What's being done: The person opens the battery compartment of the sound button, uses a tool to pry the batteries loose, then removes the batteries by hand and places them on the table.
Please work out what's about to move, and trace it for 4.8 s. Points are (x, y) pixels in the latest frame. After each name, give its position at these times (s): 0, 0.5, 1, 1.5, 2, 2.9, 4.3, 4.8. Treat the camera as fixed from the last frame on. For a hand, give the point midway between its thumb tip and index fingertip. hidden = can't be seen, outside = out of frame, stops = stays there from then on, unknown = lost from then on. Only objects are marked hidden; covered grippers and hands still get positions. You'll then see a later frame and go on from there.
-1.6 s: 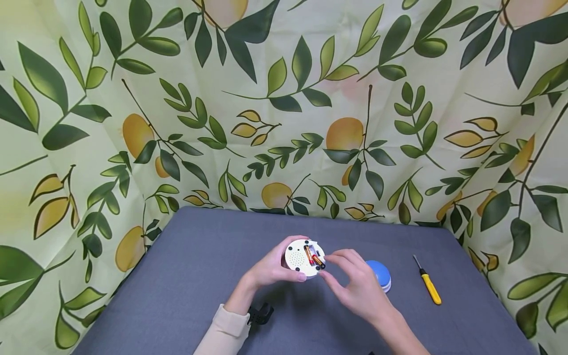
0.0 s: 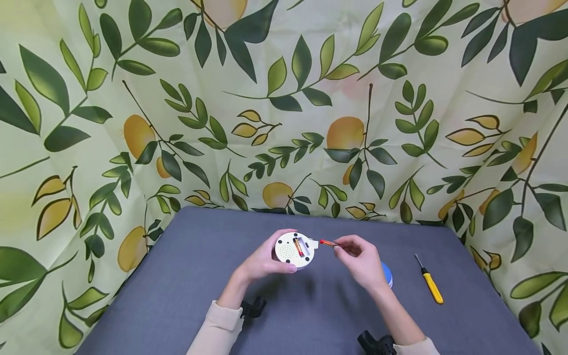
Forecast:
red and black battery: (328, 243) (319, 240) (315, 248) (314, 251) stops
right hand: (338, 249) (328, 244) (322, 250) (321, 255) (322, 255) (314, 238) (304, 246) (310, 248)

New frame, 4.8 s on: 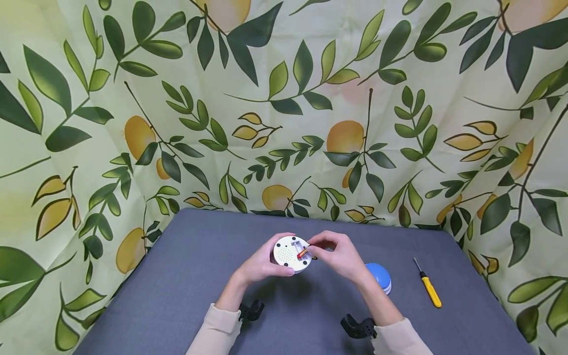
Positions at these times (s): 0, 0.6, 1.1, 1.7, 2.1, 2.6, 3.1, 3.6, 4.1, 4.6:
round sound button with white underside: (292, 253) (290, 252) (289, 251) (290, 252) (290, 252) (290, 251) (291, 249) (294, 251) (285, 250) (276, 246)
red and black battery: (304, 252) (315, 246) (315, 254) (311, 262) stops
left hand: (297, 255) (294, 254) (294, 253) (294, 253) (294, 254) (294, 253) (295, 252) (289, 251) (279, 253) (268, 250)
right hand: (310, 250) (323, 251) (321, 259) (319, 265) (319, 266) (318, 257) (310, 258) (306, 257) (298, 253) (289, 249)

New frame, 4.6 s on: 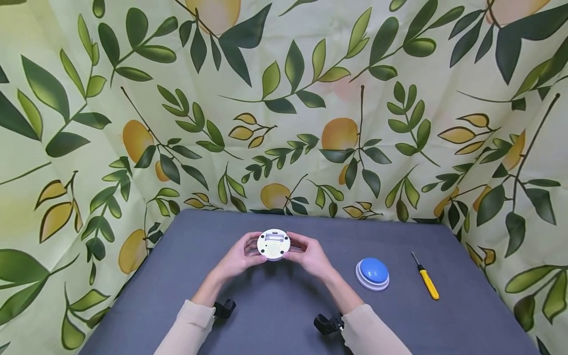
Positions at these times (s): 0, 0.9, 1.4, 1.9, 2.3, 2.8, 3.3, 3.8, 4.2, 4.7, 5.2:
left hand: (266, 248) (262, 254) (261, 254) (260, 253) (266, 250) (283, 256) (306, 261) (324, 262) (342, 264) (363, 266) (370, 272)
right hand: (286, 246) (281, 253) (281, 254) (287, 253) (295, 256) (324, 262) (353, 265) (374, 271) (383, 271) stops

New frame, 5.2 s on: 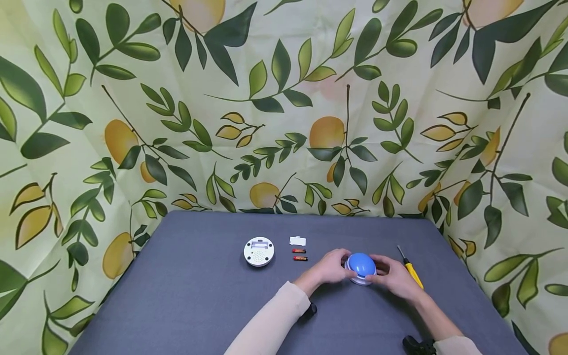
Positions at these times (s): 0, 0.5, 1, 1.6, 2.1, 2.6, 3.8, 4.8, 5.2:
blue-domed sound button with white base: (360, 267) (360, 267) (354, 265) (343, 263) (332, 263) (317, 263) (303, 253) (301, 248) (300, 248)
left hand: (358, 268) (358, 267) (352, 265) (342, 264) (330, 263) (314, 261) (296, 249) stops
right hand: (371, 270) (370, 270) (364, 266) (354, 263) (342, 263) (328, 262) (315, 258) (317, 248) (315, 247)

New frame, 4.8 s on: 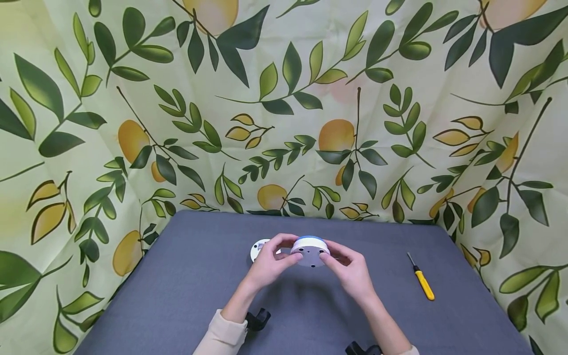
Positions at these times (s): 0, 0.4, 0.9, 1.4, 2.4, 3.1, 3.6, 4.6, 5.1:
left hand: (303, 251) (300, 250) (302, 249) (316, 255) (314, 256) (317, 259) (319, 260) (317, 257) (314, 256)

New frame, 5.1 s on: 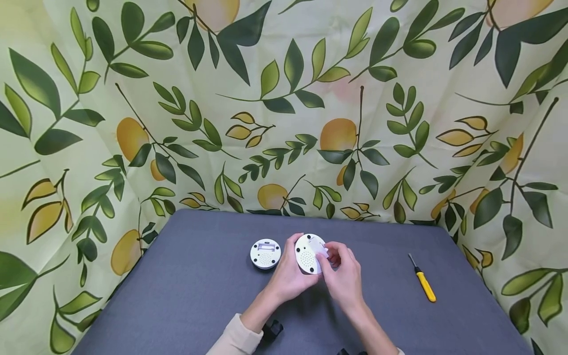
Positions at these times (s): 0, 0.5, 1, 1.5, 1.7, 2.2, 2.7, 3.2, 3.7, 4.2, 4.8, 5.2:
blue-domed sound button with white base: (311, 253) (303, 247) (298, 244) (299, 245) (300, 245) (300, 245) (302, 247) (303, 247) (304, 248) (304, 247) (304, 248) hidden
small white battery cover: (320, 249) (322, 246) (332, 236) (337, 233) (337, 236) (338, 244) stops
left hand: (315, 256) (307, 250) (302, 246) (304, 247) (304, 247) (305, 248) stops
right hand: (324, 254) (328, 250) (340, 237) (344, 234) (344, 236) (346, 245) (349, 246) (359, 250) (375, 264) (402, 276) (419, 282) (423, 285)

